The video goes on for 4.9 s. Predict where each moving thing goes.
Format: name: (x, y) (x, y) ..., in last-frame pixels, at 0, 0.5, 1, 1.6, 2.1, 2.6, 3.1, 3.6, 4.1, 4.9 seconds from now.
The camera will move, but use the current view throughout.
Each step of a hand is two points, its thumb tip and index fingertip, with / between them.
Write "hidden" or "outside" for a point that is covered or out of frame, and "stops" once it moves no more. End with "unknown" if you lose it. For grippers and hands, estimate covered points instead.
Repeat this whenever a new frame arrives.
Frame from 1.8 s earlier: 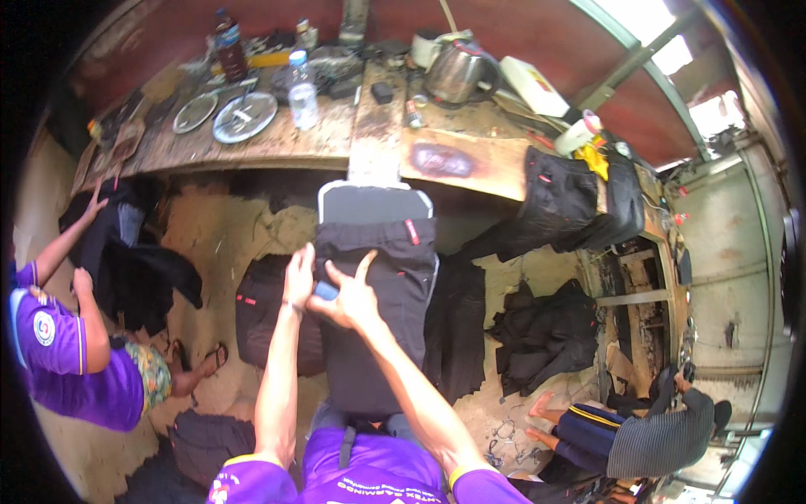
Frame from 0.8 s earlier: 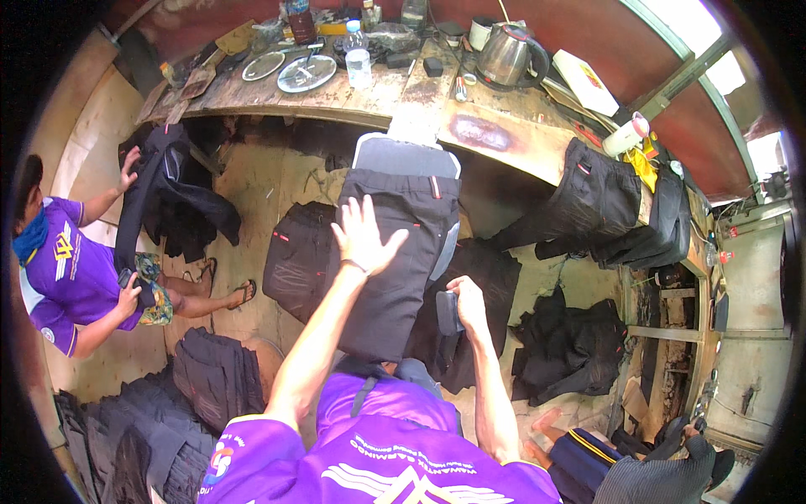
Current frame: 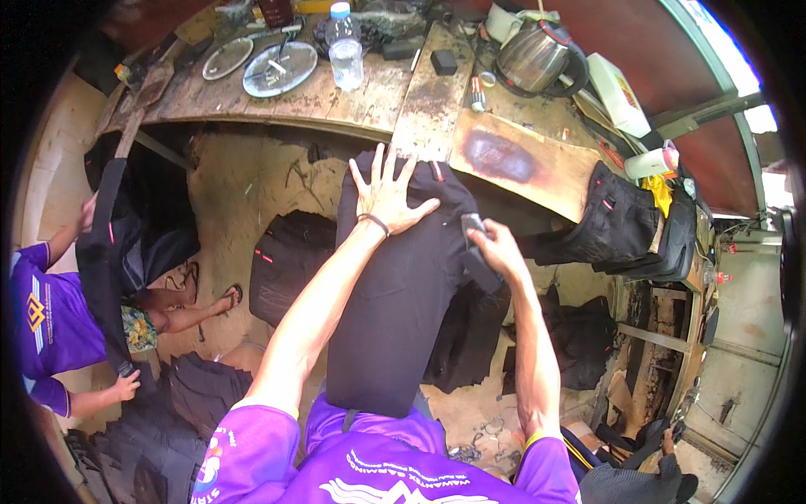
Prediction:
blue sanding block: (476, 239) (412, 296) (414, 293) (411, 295) (401, 312) (416, 288) (412, 335) (407, 331) (399, 282) (377, 303)
left hand: (432, 205)/(412, 154) (445, 203)/(428, 157) (457, 203)/(444, 154) (459, 194)/(447, 174) (447, 191)/(429, 162) (452, 193)/(427, 164) (457, 191)/(430, 165) (458, 192)/(432, 161) (458, 190)/(430, 161) (469, 197)/(444, 162)
right hand: (465, 232)/(470, 228) (397, 287)/(423, 275) (403, 288)/(421, 278) (398, 293)/(420, 275) (384, 312)/(409, 299) (404, 279)/(423, 269) (406, 313)/(420, 303) (396, 325)/(410, 315) (387, 310)/(400, 300) (362, 342)/(372, 332)

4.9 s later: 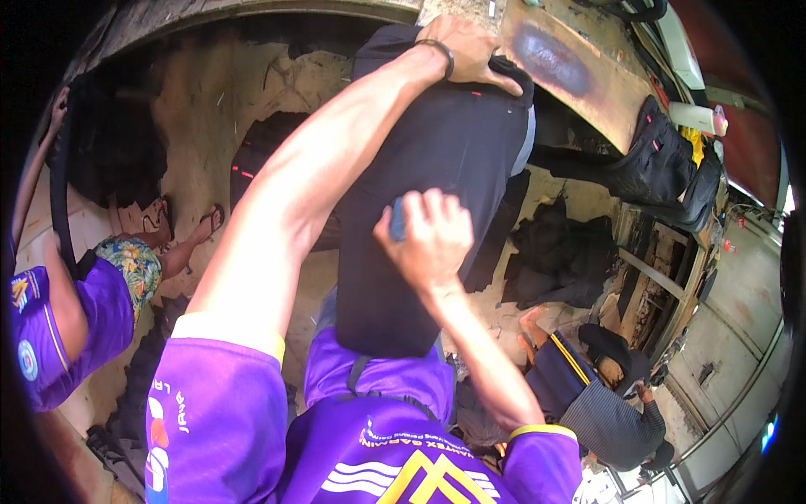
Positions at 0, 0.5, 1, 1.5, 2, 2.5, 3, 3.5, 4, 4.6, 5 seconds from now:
black trousers: (418, 176) (418, 194) (417, 171) (433, 179) (430, 187) (413, 213) (362, 271) (392, 234) (402, 172) (413, 161) (413, 171)
blue sanding block: (399, 220) (379, 336) (395, 223) (372, 233) (366, 300) (409, 372) (406, 378) (461, 271) (480, 201) (370, 211) (363, 239)
left hand: (519, 97)/(482, 51) (461, 122)/(445, 84) (494, 126)/(451, 90) (500, 126)/(456, 97) (497, 125)/(454, 93) (379, 87)/(337, 72) (268, 236)/(266, 227) (405, 253)/(401, 184) (483, 132)/(513, 51) (507, 135)/(482, 85) (514, 126)/(482, 80)
right hand: (381, 272)/(395, 260) (373, 329)/(385, 321) (381, 239)/(398, 232) (365, 250)/(379, 239) (356, 291)/(371, 277) (396, 370)/(400, 362) (392, 376)/(426, 342) (484, 245)/(483, 232) (464, 181)/(502, 179) (368, 211)/(386, 204) (362, 229)/(380, 218)

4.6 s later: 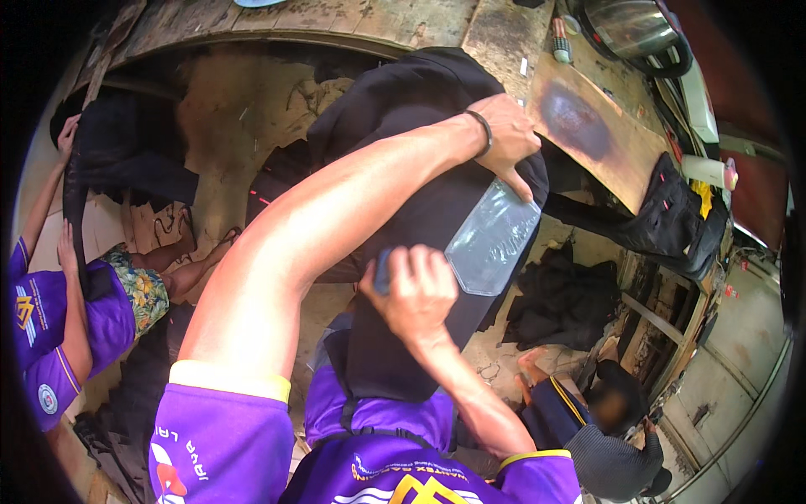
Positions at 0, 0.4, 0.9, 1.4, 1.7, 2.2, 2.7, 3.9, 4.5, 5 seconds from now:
black trousers: (428, 220) (427, 231) (427, 240) (423, 256) (430, 266) (421, 243) (437, 258) (414, 298) (417, 332) (417, 274)
blue sanding block: (384, 271) (376, 300) (372, 365) (376, 393) (375, 380) (413, 282) (399, 362) (393, 426) (353, 339) (479, 240)
left hand: (521, 203)/(503, 147) (530, 194)/(503, 142) (532, 189)/(502, 136) (504, 158)/(482, 113) (519, 228)/(508, 186) (522, 223)/(494, 178) (526, 221)/(494, 179) (414, 162)/(358, 122) (314, 245)/(321, 237) (388, 159)/(376, 165)
right hand: (381, 270)/(400, 266) (376, 289)/(393, 282) (371, 329)/(388, 323) (364, 390)/(385, 386) (363, 374)/(385, 368) (400, 292)/(419, 284) (396, 341)/(412, 331) (383, 424)/(388, 417) (341, 353)/(367, 296) (489, 214)/(523, 196)

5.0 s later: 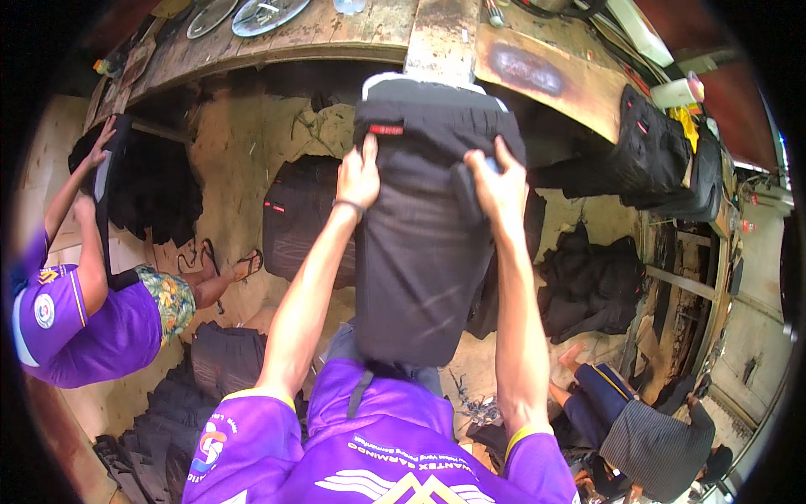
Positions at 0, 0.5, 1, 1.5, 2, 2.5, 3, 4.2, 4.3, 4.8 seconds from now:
black trousers: (418, 233) (428, 202) (424, 205) (425, 199) (429, 193) (429, 198) (431, 190) (430, 194) (434, 194) (419, 213)
blue sanding block: (469, 189) (477, 135) (472, 133) (468, 128) (401, 257) (400, 306) (401, 300) (433, 286) (426, 302) (406, 174)
left hand: (373, 132)/(368, 148) (434, 130)/(408, 107) (441, 129)/(420, 133) (443, 114)/(429, 62) (468, 104)/(429, 75) (473, 94)/(420, 78) (472, 90)/(418, 77) (467, 95)/(412, 85) (467, 95)/(413, 84) (475, 88)/(424, 75)
right hand: (467, 157)/(500, 144) (482, 100)/(502, 101) (478, 98)/(496, 98) (477, 94)/(490, 98) (389, 262)/(407, 231) (401, 304)/(407, 284) (401, 295)/(410, 277) (425, 248)/(446, 233) (417, 275)/(435, 258) (397, 191)/(414, 177)

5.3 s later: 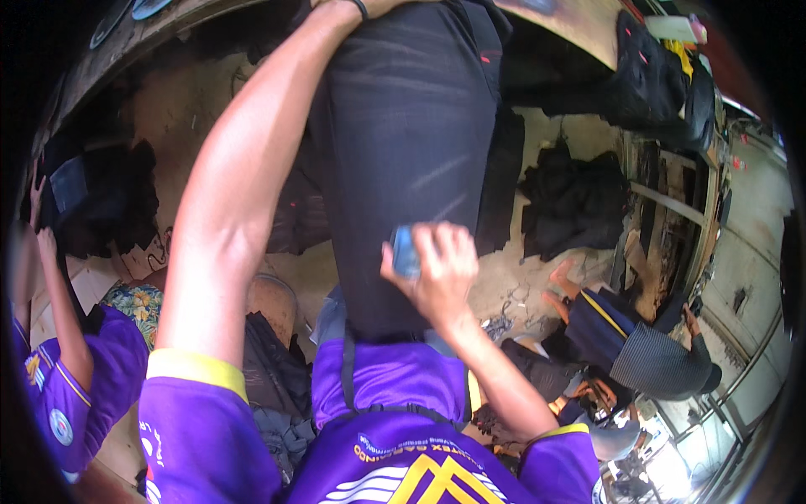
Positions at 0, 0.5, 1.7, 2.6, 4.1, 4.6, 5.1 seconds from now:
black trousers: (405, 157) (407, 168) (402, 254) (535, 282) (499, 200) stops
blue sanding block: (405, 252) (438, 333) (474, 293) (527, 336) hidden (460, 313) (455, 319)
left hand: outside outside (357, 260)/(340, 227) (499, 300)/(509, 270) (552, 434)/(589, 412) outside outside
right hand: (390, 246)/(414, 231) (419, 313)/(449, 291) (465, 246)/(478, 216) (554, 318)/(565, 306) (460, 305)/(463, 301) (467, 289)/(470, 287) (464, 298)/(466, 296)

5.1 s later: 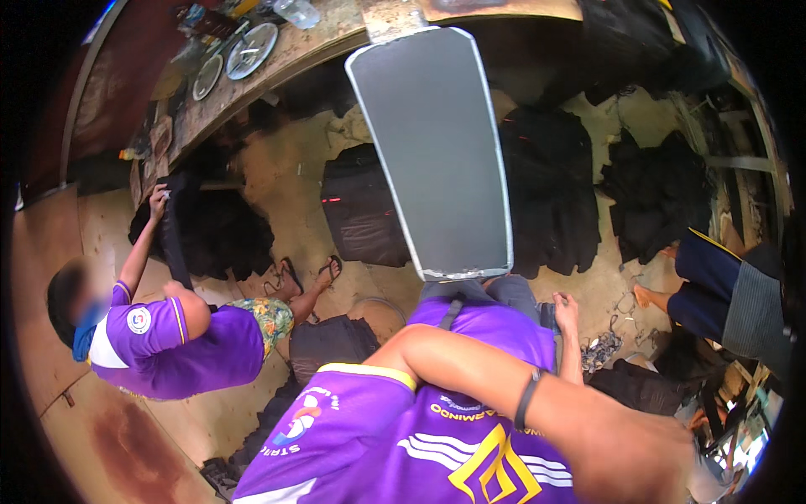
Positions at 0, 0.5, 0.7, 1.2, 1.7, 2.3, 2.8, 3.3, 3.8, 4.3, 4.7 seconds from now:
blue sanding block: (548, 316) (555, 323) (561, 319) (554, 322) (548, 284) (530, 211) (513, 163) (503, 158) (530, 197) (522, 140) (510, 172)
black trousers: (361, 208) (361, 208) (361, 208) (372, 203) (480, 302) (458, 185) (447, 146) (447, 155) (454, 176) (445, 142) (443, 143)
left hand: outside (469, 241)/(470, 226) (362, 187)/(357, 184) (384, 208)/(383, 208) (472, 325)/(460, 323) (487, 220)/(472, 169) (479, 88)/(457, 46) (377, 118)/(365, 114) (418, 220)/(434, 216) (398, 112)/(375, 131) (472, 105)/(456, 74)
right hand: (554, 292)/(558, 293) (556, 296)/(561, 297) (557, 288)/(565, 290) (543, 290)/(549, 283) (520, 300)/(525, 283) (506, 188)/(524, 153) (483, 120)/(509, 101) (480, 118)/(502, 110) (500, 163)/(504, 164) (488, 102)/(500, 112) (478, 140)/(507, 123)

